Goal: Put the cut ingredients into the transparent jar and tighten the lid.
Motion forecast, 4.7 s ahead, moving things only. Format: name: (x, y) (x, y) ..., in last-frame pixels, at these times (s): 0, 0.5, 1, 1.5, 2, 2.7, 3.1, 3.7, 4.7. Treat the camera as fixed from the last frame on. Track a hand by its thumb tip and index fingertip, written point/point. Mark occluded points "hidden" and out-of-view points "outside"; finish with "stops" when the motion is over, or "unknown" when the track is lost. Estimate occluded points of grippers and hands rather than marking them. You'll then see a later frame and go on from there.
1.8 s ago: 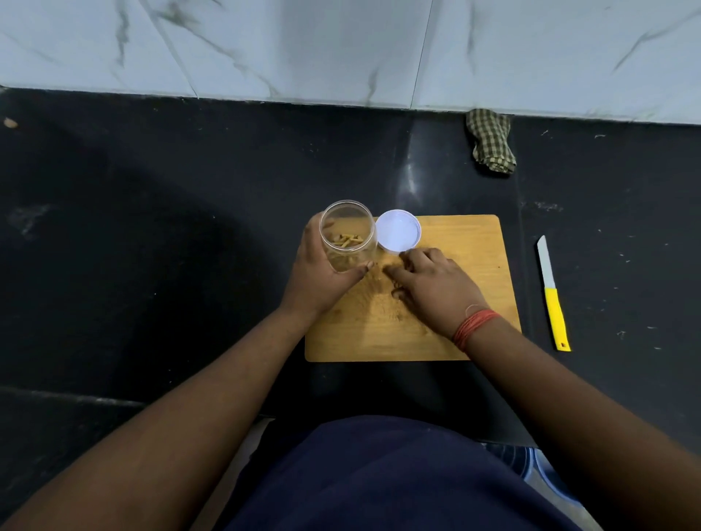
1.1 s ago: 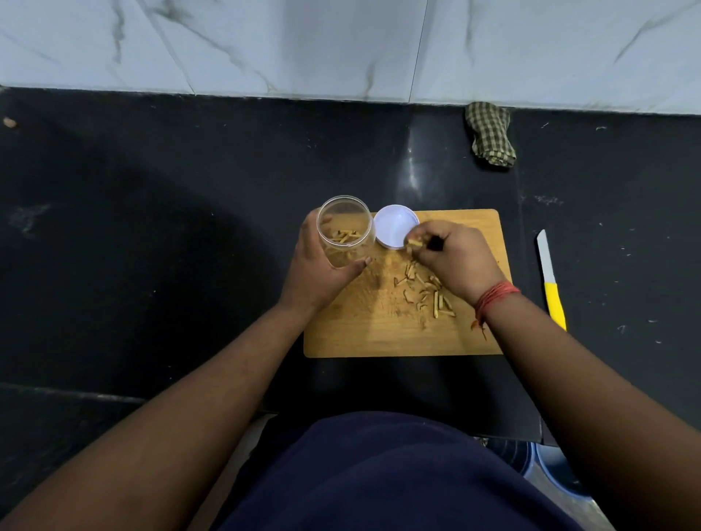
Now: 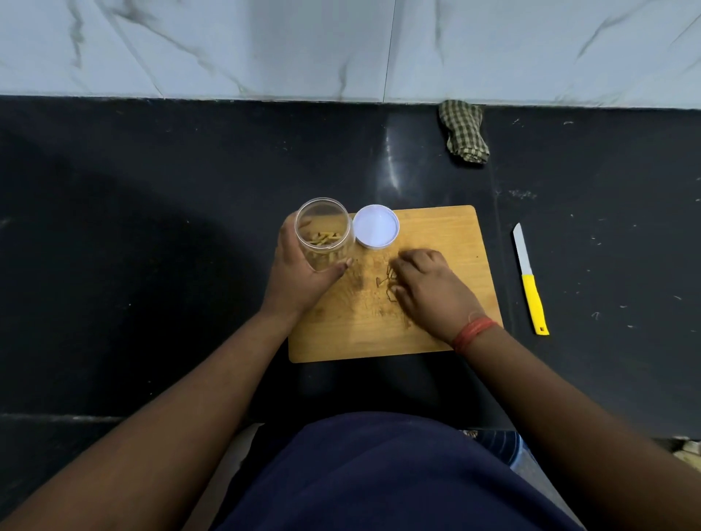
bunch of cut yellow-brown strips: (392, 281) (399, 284) (382, 276) (384, 236) (325, 237) stops
right hand: (396, 285)/(395, 262) (406, 303)/(402, 268) (395, 291)/(379, 277) (386, 234)/(384, 230) (342, 203)/(320, 200) (383, 301)/(374, 280) (397, 296)/(380, 297) (337, 200)/(326, 200) (426, 309)/(415, 303)

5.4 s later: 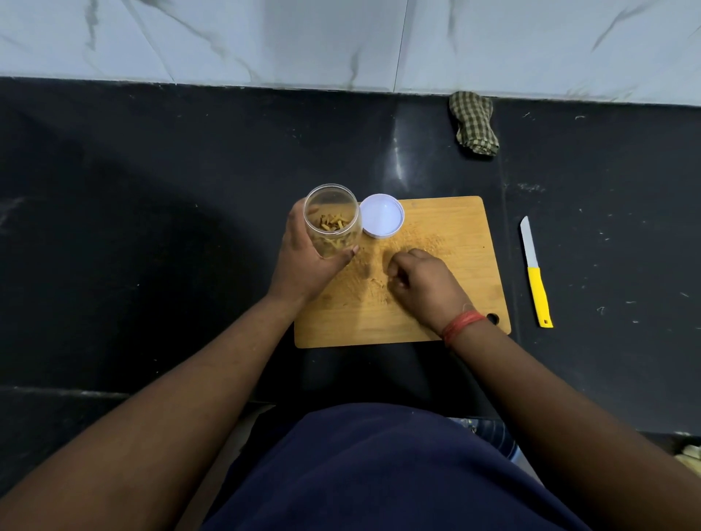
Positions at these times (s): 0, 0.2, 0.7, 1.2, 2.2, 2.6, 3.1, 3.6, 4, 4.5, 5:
transparent jar: (333, 221) (333, 221) (333, 221) (333, 222) (332, 221) (333, 220) (308, 217) (196, 217) (147, 221) (136, 228) (164, 212)
white round jar lid: (381, 216) (381, 216) (381, 216) (381, 216) (372, 161) (169, 100) (169, 100) (169, 100) (169, 100) (160, 101) (201, 136)
bunch of cut yellow-brown strips: (332, 223) (332, 223) (332, 223) (332, 223) (332, 223) (332, 223) (307, 220) (195, 219) (145, 223) (132, 230) (162, 214)
left hand: (356, 247)/(313, 199) (357, 247)/(311, 198) (357, 248)/(312, 200) (359, 246)/(312, 199) (360, 246)/(313, 198) (361, 245)/(315, 199) (334, 241)/(287, 197) (229, 235)/(171, 198) (179, 236)/(120, 207) (165, 240)/(108, 217) (196, 227)/(138, 199)
right hand: (399, 282)/(393, 276) (381, 278)/(374, 273) (388, 274)/(382, 270) (354, 172)/(343, 169) (379, 176)/(393, 167) (323, 151)/(335, 148) (272, 124)/(286, 125) (196, 147)/(211, 143) (166, 125)/(177, 101) (156, 113)/(165, 105) (187, 146)/(193, 113)

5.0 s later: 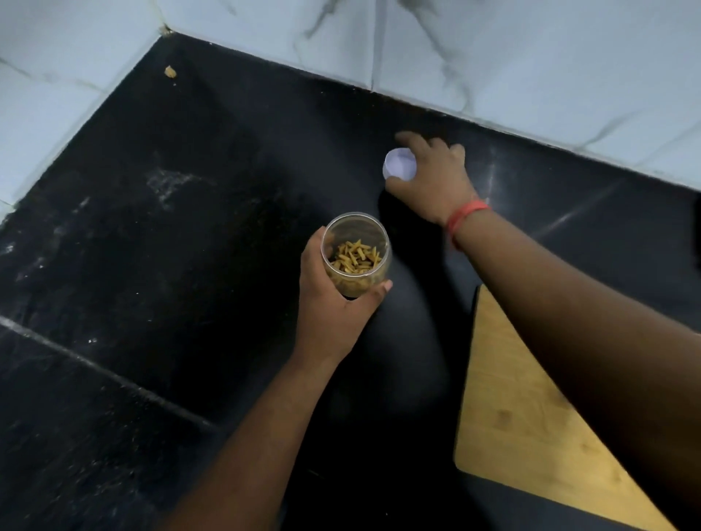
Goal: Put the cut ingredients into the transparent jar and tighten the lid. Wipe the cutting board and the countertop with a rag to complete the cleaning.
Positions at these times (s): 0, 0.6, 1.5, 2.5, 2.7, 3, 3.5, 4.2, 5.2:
transparent jar: (356, 255) (618, 350) (622, 403) (611, 407) (610, 407) (605, 402) (635, 393) (619, 175) (625, 182)
white round jar lid: (401, 166) outside (678, 389) (664, 390) (671, 395) (681, 396) (667, 364) (651, 140) (658, 148)
bunch of cut yellow-brown strips: (356, 258) (600, 346) hidden hidden hidden hidden hidden (603, 185) (605, 193)
left hand: (388, 284)/(332, 230) (638, 399)/(583, 299) (640, 428)/(615, 329) (620, 419)/(613, 336) (636, 420)/(612, 335) (642, 432)/(597, 326) (622, 398)/(584, 336) (583, 206)/(582, 141) outside
right hand: (389, 177)/(401, 138) outside (654, 419)/(678, 333) (631, 419)/(639, 323) (624, 412)/(642, 328) (622, 408)/(664, 328) (667, 401)/(664, 360) (632, 199)/(632, 174) outside

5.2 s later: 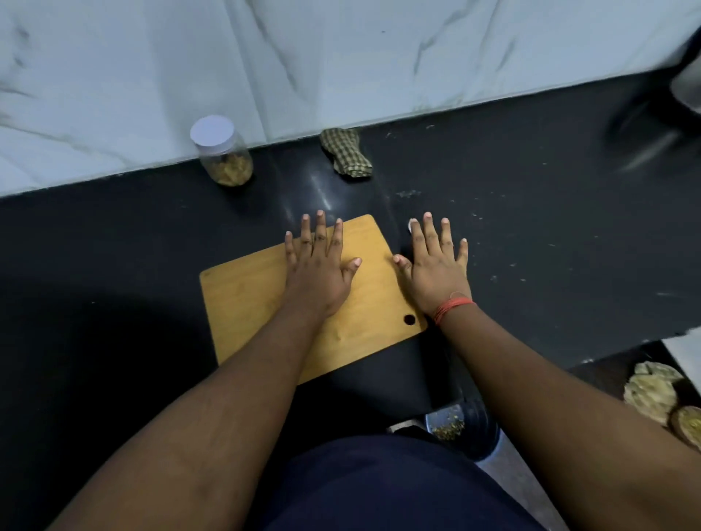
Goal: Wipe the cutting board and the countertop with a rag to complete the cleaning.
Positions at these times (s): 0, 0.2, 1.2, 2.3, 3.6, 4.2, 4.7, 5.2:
wooden cutting board: (309, 298) (309, 298) (318, 304) (440, 326) (637, 519) (492, 508) (461, 503) (465, 506)
yellow-handled knife: (412, 226) (444, 270) (389, 259) (565, 335) outside outside (545, 501) (541, 479)
left hand: (355, 257)/(335, 220) (386, 261)/(366, 222) (242, 319)/(202, 315) (340, 291)/(349, 279) (518, 527)/(503, 501) outside outside outside/(411, 527)
right hand: (398, 253)/(416, 222) (437, 277)/(446, 257) (400, 259)/(391, 255) (567, 333)/(566, 325) outside outside (529, 493)/(520, 478) (524, 475)/(518, 459)

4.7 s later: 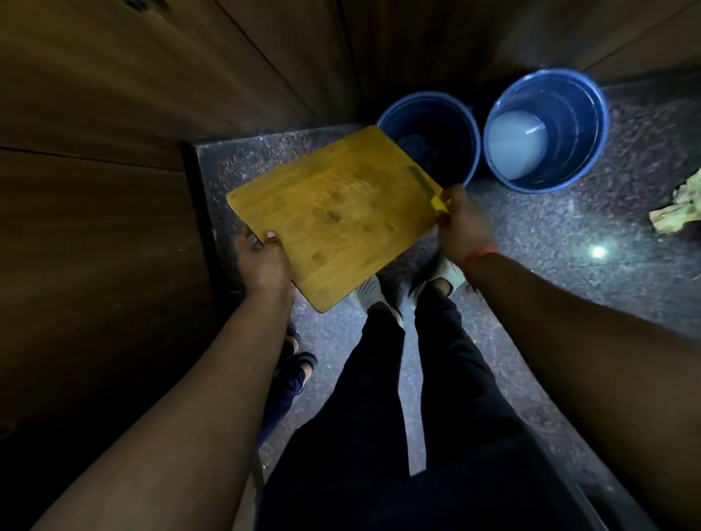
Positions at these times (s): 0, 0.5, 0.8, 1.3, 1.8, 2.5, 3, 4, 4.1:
wooden cutting board: (342, 212) (345, 215) (343, 216) (332, 211) (351, 214) (314, 196) outside hidden hidden
yellow-handled knife: (436, 200) (453, 182) (375, 205) (386, 219) (355, 190) (486, 140) outside hidden hidden
left hand: (269, 234)/(258, 227) (268, 231)/(256, 218) (273, 231)/(260, 221) (269, 236)/(256, 227) (291, 228)/(278, 216) (174, 213)/(145, 174) outside unknown
right hand: (446, 220)/(444, 201) (456, 204)/(460, 186) (387, 218)/(385, 207) (393, 234)/(397, 224) (361, 202)/(366, 194) (494, 168)/(487, 163) outside unknown

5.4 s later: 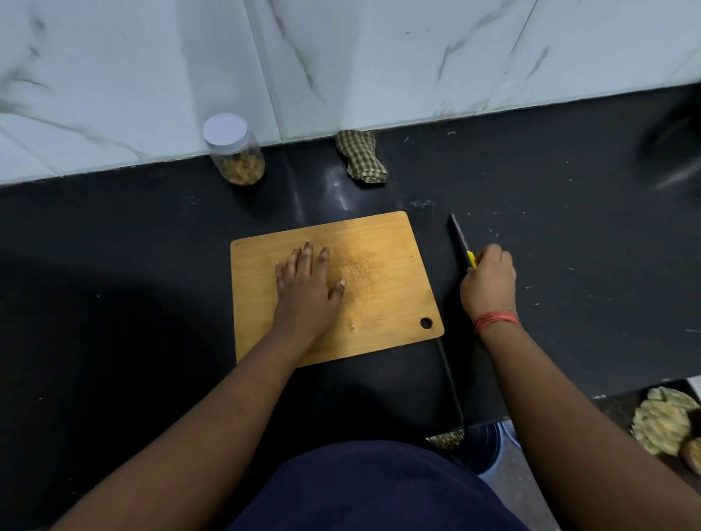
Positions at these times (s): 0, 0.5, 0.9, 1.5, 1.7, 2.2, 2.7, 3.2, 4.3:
green checkered rag: (361, 157) (361, 157) (361, 157) (361, 157) (355, 146) (372, 152) (374, 218) (361, 272) (358, 341)
left hand: (340, 278)/(322, 243) (346, 277)/(327, 243) (327, 269)/(306, 238) (274, 248)/(249, 219) (275, 257)/(249, 227) (285, 276)/(258, 246) (319, 268)/(298, 238) stops
right hand: (480, 275)/(479, 263) (472, 273)/(482, 261) (461, 265)/(473, 255) (335, 201)/(345, 181) (348, 176)/(357, 151) (376, 167)/(374, 152) (372, 230)/(380, 203) (387, 282)/(365, 253) (389, 352)/(358, 336)

